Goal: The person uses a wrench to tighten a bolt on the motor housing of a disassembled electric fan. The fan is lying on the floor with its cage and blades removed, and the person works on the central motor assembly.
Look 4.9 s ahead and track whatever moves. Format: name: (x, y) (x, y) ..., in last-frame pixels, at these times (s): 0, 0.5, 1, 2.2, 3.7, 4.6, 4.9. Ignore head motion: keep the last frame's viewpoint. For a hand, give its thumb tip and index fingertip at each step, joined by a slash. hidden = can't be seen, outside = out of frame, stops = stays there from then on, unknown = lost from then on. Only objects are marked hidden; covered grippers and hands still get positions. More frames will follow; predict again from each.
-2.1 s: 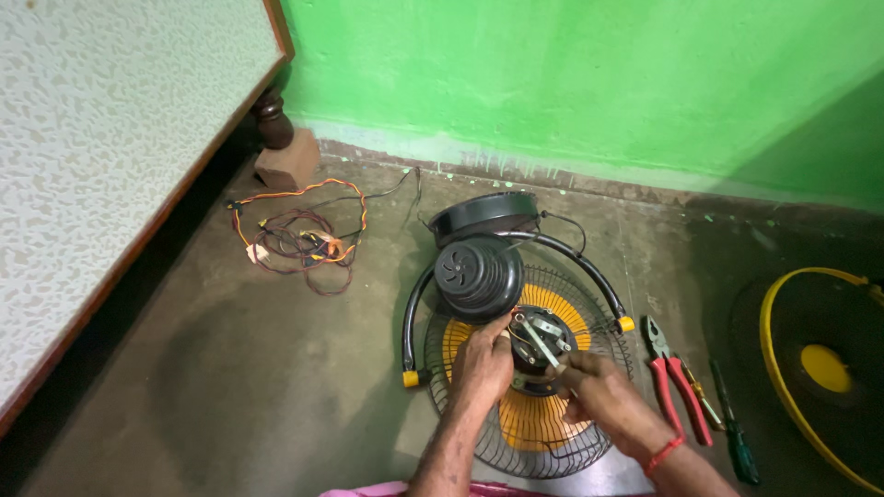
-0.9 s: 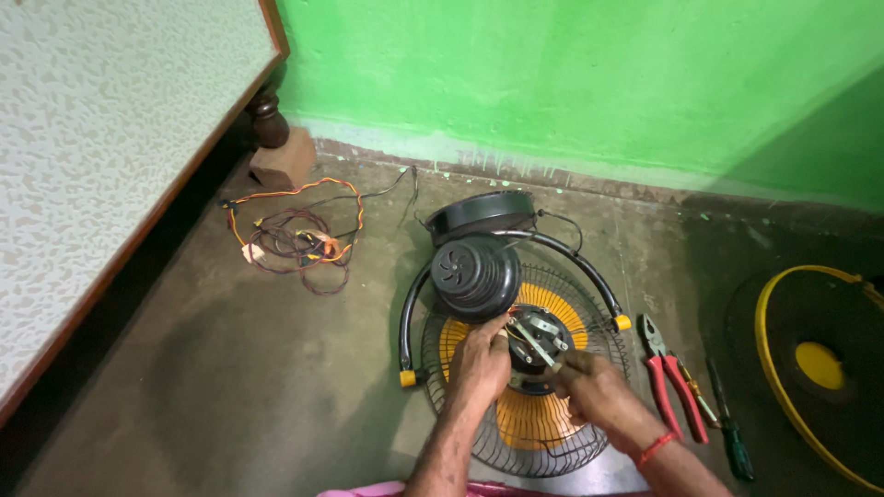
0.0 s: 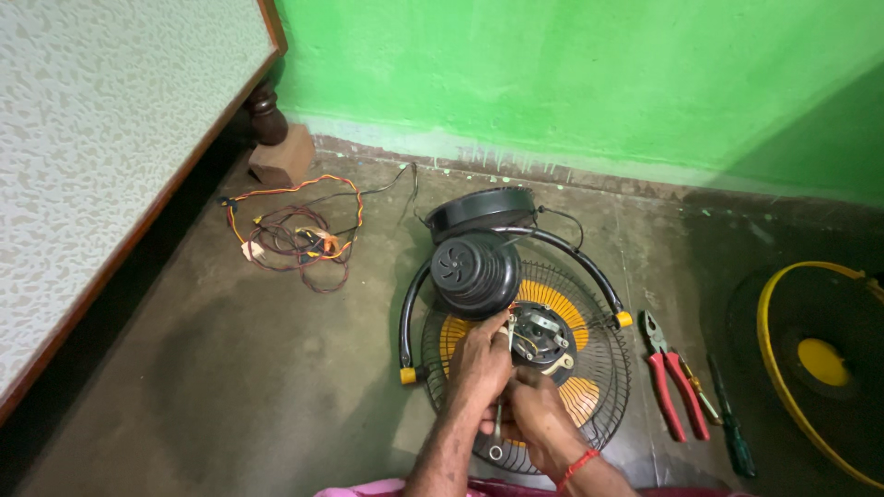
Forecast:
silver metal wrench: (503, 387) (545, 373) (530, 379) (533, 376) (515, 384) (545, 373) (519, 383)
right hand: (508, 382)/(491, 382) (545, 372)/(545, 367) (529, 377)/(518, 385) (534, 379)/(526, 382) (516, 382)/(506, 390) (545, 375)/(539, 377) (519, 380)/(509, 391)

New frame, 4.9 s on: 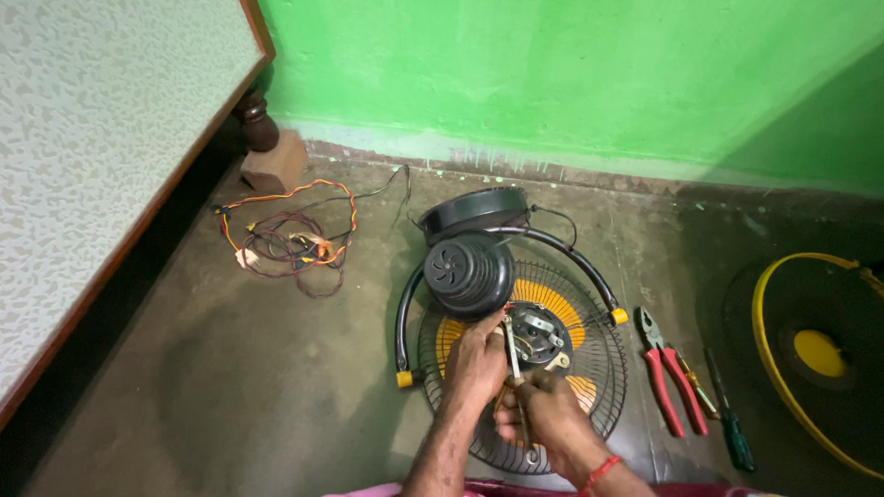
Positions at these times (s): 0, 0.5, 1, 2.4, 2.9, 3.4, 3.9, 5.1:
silver metal wrench: (518, 382) (531, 376) (537, 374) (520, 380) (540, 373) (538, 375) (509, 384) (515, 382)
right hand: (517, 380)/(508, 390) (529, 376)/(521, 384) (541, 378)/(532, 383) (522, 382)/(510, 386) (541, 375)/(536, 376) (539, 379)/(533, 379) (509, 384)/(497, 385) (514, 380)/(503, 383)

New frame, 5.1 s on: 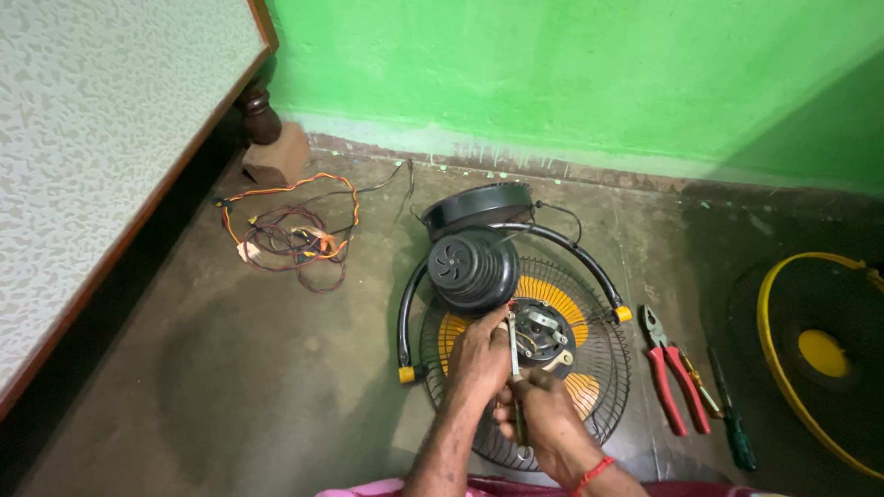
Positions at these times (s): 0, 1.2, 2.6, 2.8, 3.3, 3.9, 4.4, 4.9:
silver metal wrench: (517, 380) (581, 403) hidden hidden hidden hidden hidden hidden
right hand: (515, 378)/(505, 381) (582, 402)/(578, 406) (531, 372)/(538, 308) (535, 369)/(536, 308) (543, 366)/(539, 312) stops

